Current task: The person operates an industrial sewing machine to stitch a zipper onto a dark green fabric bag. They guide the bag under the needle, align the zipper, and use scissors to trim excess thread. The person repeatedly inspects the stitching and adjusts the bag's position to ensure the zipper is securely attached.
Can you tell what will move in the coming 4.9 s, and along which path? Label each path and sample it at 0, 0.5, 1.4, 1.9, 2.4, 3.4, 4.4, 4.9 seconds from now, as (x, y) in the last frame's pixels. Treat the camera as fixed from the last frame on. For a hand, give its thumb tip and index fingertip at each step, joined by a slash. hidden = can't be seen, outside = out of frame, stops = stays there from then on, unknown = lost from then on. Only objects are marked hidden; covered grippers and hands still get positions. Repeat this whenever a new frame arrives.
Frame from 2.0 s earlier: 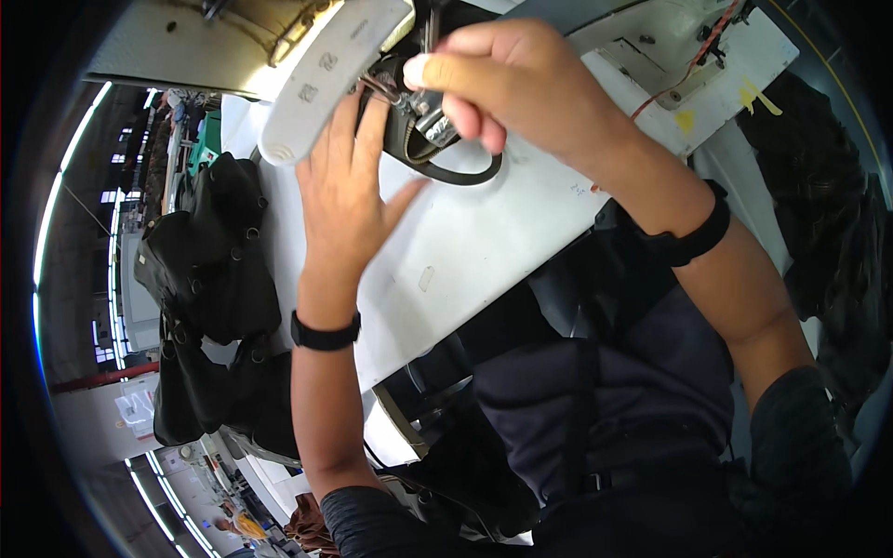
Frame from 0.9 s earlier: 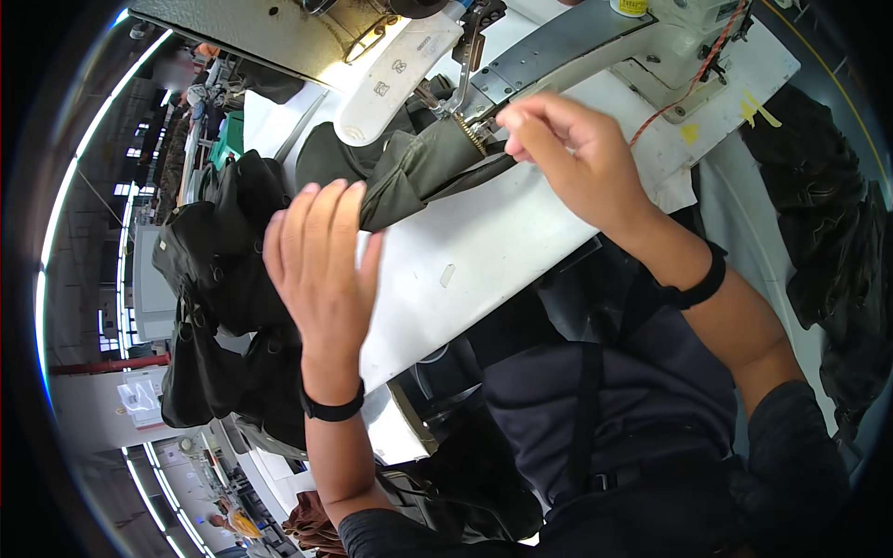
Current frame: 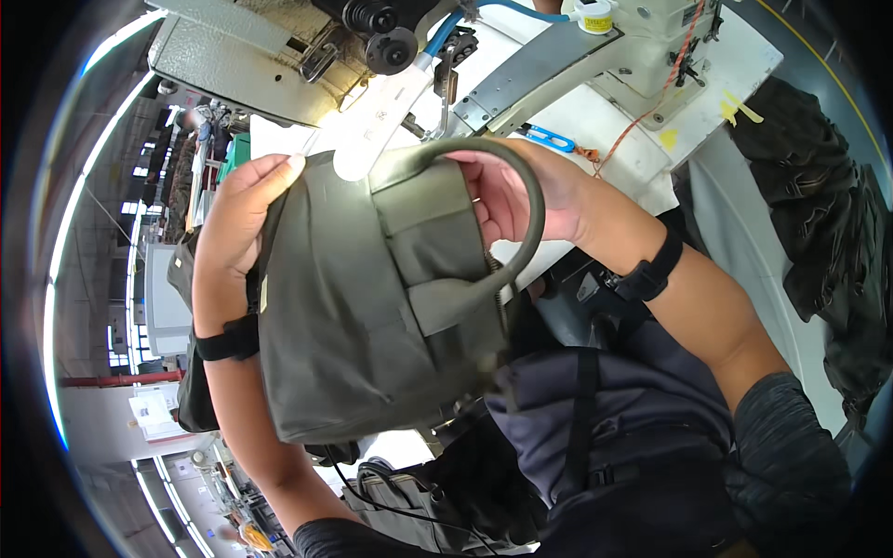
dark green fabric bag with handles and zipper: (380, 296) (467, 300) (462, 293) (461, 290) (457, 290) (452, 287) (446, 277) (448, 265)
left hand: (295, 161)/(309, 166) (420, 174)/(416, 163) (434, 162)/(430, 155) (441, 166)/(432, 165) (433, 163)/(427, 164) (436, 169)/(418, 133) (394, 130)/(405, 117) (412, 134)/(409, 120)
right hand: (455, 137)/(427, 181) (476, 204)/(471, 221) (457, 166)/(462, 183) (460, 181)/(465, 195) (482, 201)/(491, 215) (463, 207)/(459, 193) (480, 180)/(512, 212) (484, 182)/(513, 203)

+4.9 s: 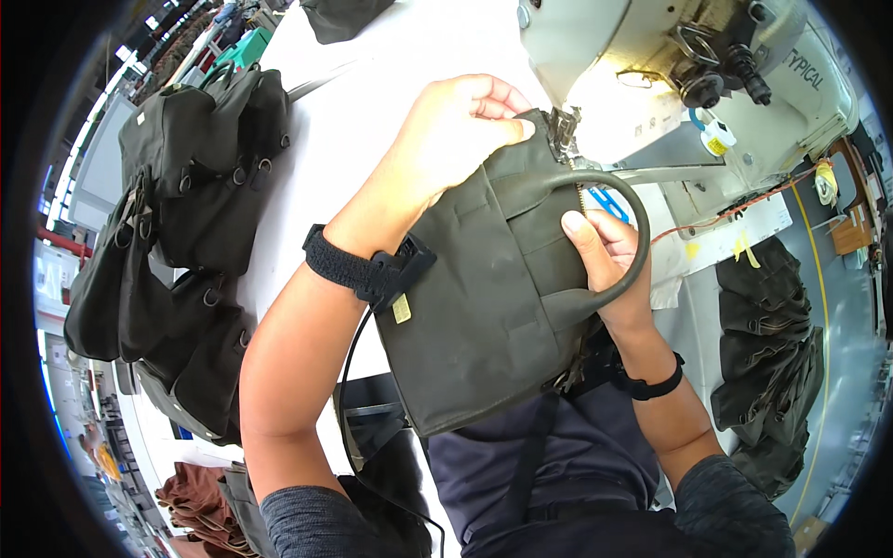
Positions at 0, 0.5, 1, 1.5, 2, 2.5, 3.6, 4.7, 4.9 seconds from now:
dark green fabric bag with handles and zipper: (486, 279) (492, 287) (498, 295) (515, 322) (526, 301) (530, 302) (536, 296) (510, 252) (511, 240)
left hand: (530, 129)/(526, 113) (527, 138)/(527, 132) (545, 120)/(540, 125) (521, 266)/(535, 215) (567, 361)/(587, 343) (559, 354)/(582, 363) (558, 296)/(590, 241) unknown
right hand: (568, 216)/(575, 248) (569, 223)/(580, 258) (594, 232)/(589, 262) (595, 319)/(588, 322) (601, 314)/(588, 333) (610, 317)/(593, 356) (585, 331)/(585, 362) (596, 338)/(597, 370) (595, 325)/(595, 358)

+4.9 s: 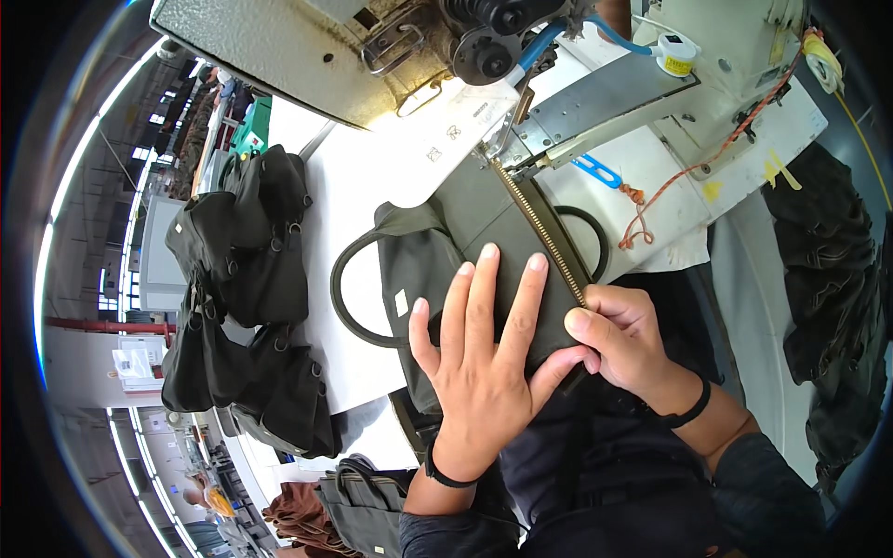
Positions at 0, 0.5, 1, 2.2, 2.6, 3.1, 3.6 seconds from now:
dark green fabric bag with handles and zipper: (463, 254) (450, 232) (436, 223) (415, 195) (414, 202) (413, 198) (410, 209)
left hand: (587, 347)/(525, 264) (575, 318)/(514, 237) unknown
right hand: (569, 315)/(583, 347) (558, 288)/(571, 321) (550, 268)/(563, 306) (503, 182)/(512, 218) (513, 165)/(510, 193) (520, 183)/(510, 200) (508, 186)/(502, 202)

